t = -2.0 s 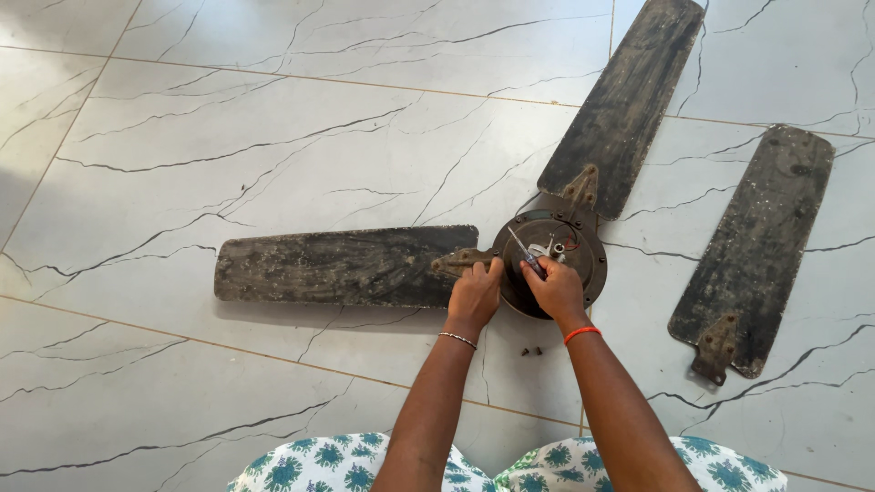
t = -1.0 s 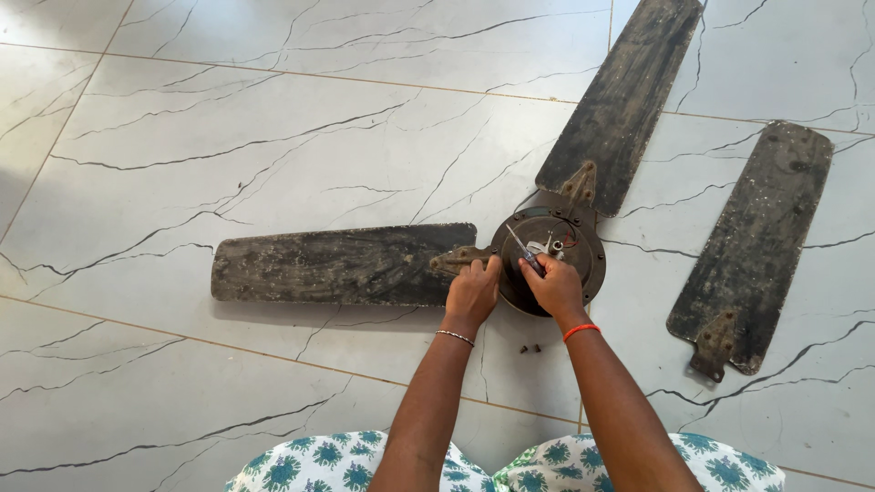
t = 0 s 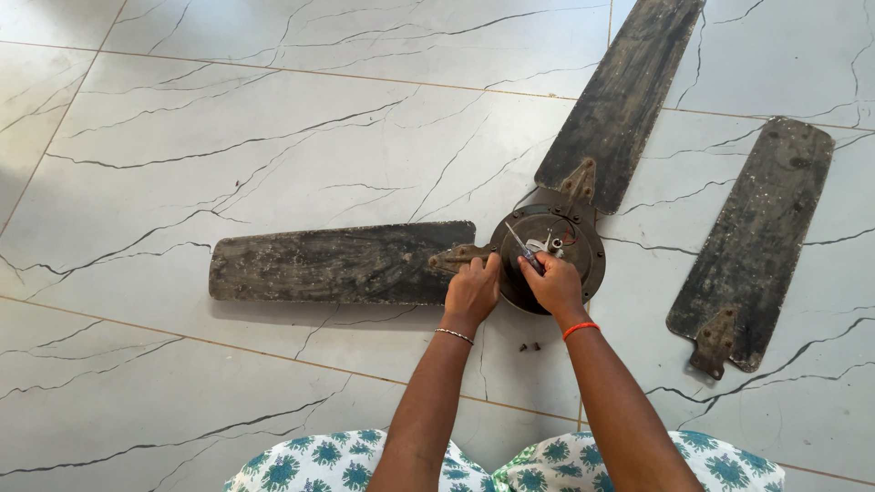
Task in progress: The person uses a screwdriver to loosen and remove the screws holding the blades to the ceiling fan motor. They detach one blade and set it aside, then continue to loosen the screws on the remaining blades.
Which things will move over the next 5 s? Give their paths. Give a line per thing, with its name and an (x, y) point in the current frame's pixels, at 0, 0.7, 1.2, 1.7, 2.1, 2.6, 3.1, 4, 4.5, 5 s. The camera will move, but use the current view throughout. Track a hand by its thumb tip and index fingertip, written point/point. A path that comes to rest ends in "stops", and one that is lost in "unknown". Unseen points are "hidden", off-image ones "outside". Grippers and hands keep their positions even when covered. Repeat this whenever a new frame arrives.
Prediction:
small screwdriver: (526, 253) (526, 252) (525, 252) (528, 254) (526, 252) (528, 252) (528, 251) (537, 311) (560, 303) (610, 296)
left hand: (496, 275)/(491, 261) (498, 268)/(492, 262) (499, 256)/(488, 273) (502, 268)/(493, 259) (504, 258)/(490, 265) (500, 265)/(492, 263) (493, 254)/(485, 262) (524, 311)/(525, 320) (512, 310)/(505, 301) (530, 321)/(513, 280)
right hand: (520, 259)/(532, 272) (520, 259)/(531, 272) (519, 259)/(530, 270) (522, 260)/(532, 270) (520, 260)/(531, 269) (522, 259)/(532, 271) (522, 259)/(533, 269) (534, 327)/(532, 321) (556, 313)/(561, 313) (594, 291)/(593, 309)

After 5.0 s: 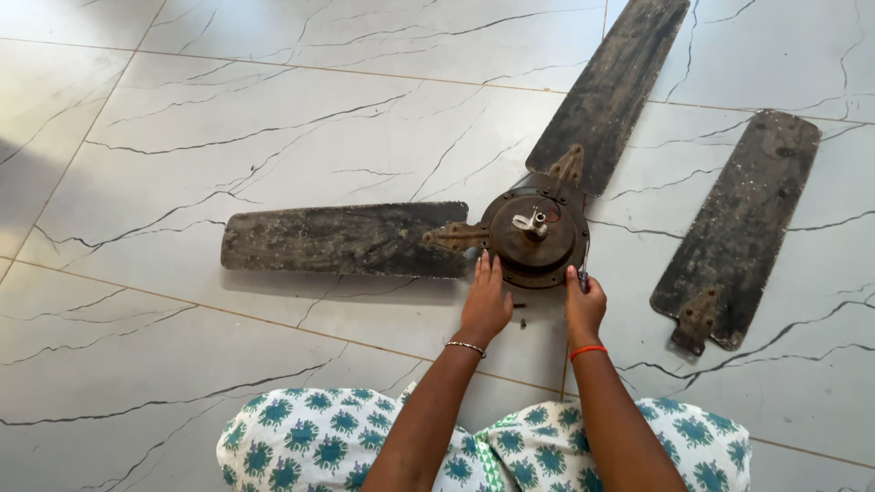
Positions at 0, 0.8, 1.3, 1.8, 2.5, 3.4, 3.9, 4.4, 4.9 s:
small screwdriver: (584, 272) (596, 282) (566, 250) (520, 227) (522, 217) (528, 221) (514, 220) (498, 218) (496, 219)
ceiling fan motor with two attached blades: (535, 236) (548, 243) (540, 248) (542, 259) (547, 260) stops
left hand: (510, 295)/(495, 257) (524, 306)/(511, 261) (492, 283)/(483, 244) (506, 302)/(496, 252) stops
right hand: (569, 267)/(569, 285) (580, 273)/(581, 290) (562, 264)/(564, 245) (511, 234)/(519, 221) (509, 216)/(524, 215) (516, 217)/(534, 217) (511, 221)/(513, 212) (495, 224)/(497, 212) (490, 221)/(500, 213)

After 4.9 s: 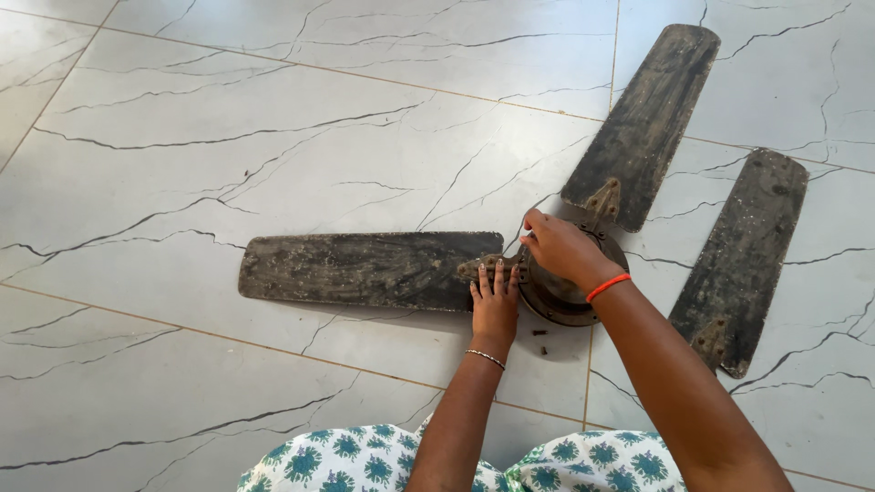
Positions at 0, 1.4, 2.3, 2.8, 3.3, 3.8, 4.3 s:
small screwdriver: (528, 235) (529, 244) (528, 249) (528, 252) (526, 253) (542, 254) (542, 255)
right hand: (523, 238)/(531, 230) (533, 239)/(538, 238) (546, 251)/(539, 245) (537, 250)/(543, 253) (544, 252)/(539, 249) (556, 255)/(552, 251) (561, 254)/(558, 258)

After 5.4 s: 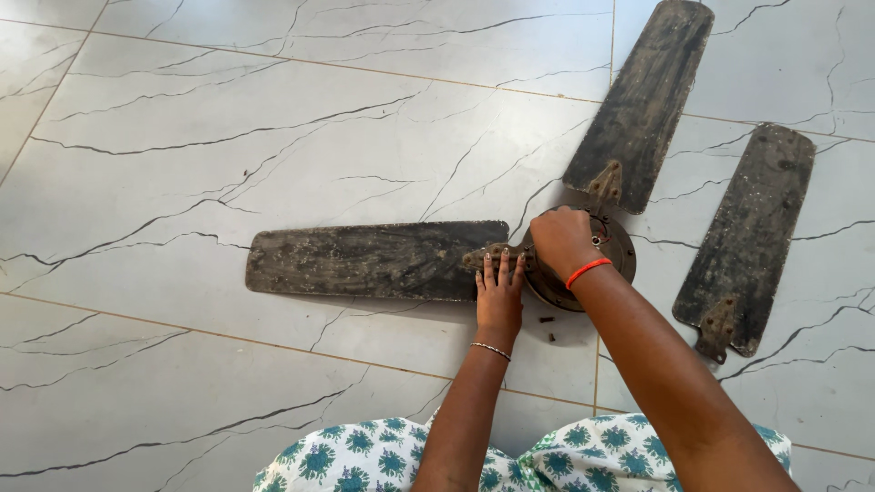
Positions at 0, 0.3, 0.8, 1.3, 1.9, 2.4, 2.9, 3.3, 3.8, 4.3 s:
right hand: (548, 236)/(548, 238) (541, 236)/(542, 240) (547, 236)/(549, 237) (542, 235)/(543, 236) (538, 234)/(537, 233) (540, 243)/(542, 246) (534, 233)/(534, 236) (536, 237)/(541, 234) (532, 237)/(531, 237) (540, 237)/(542, 237)

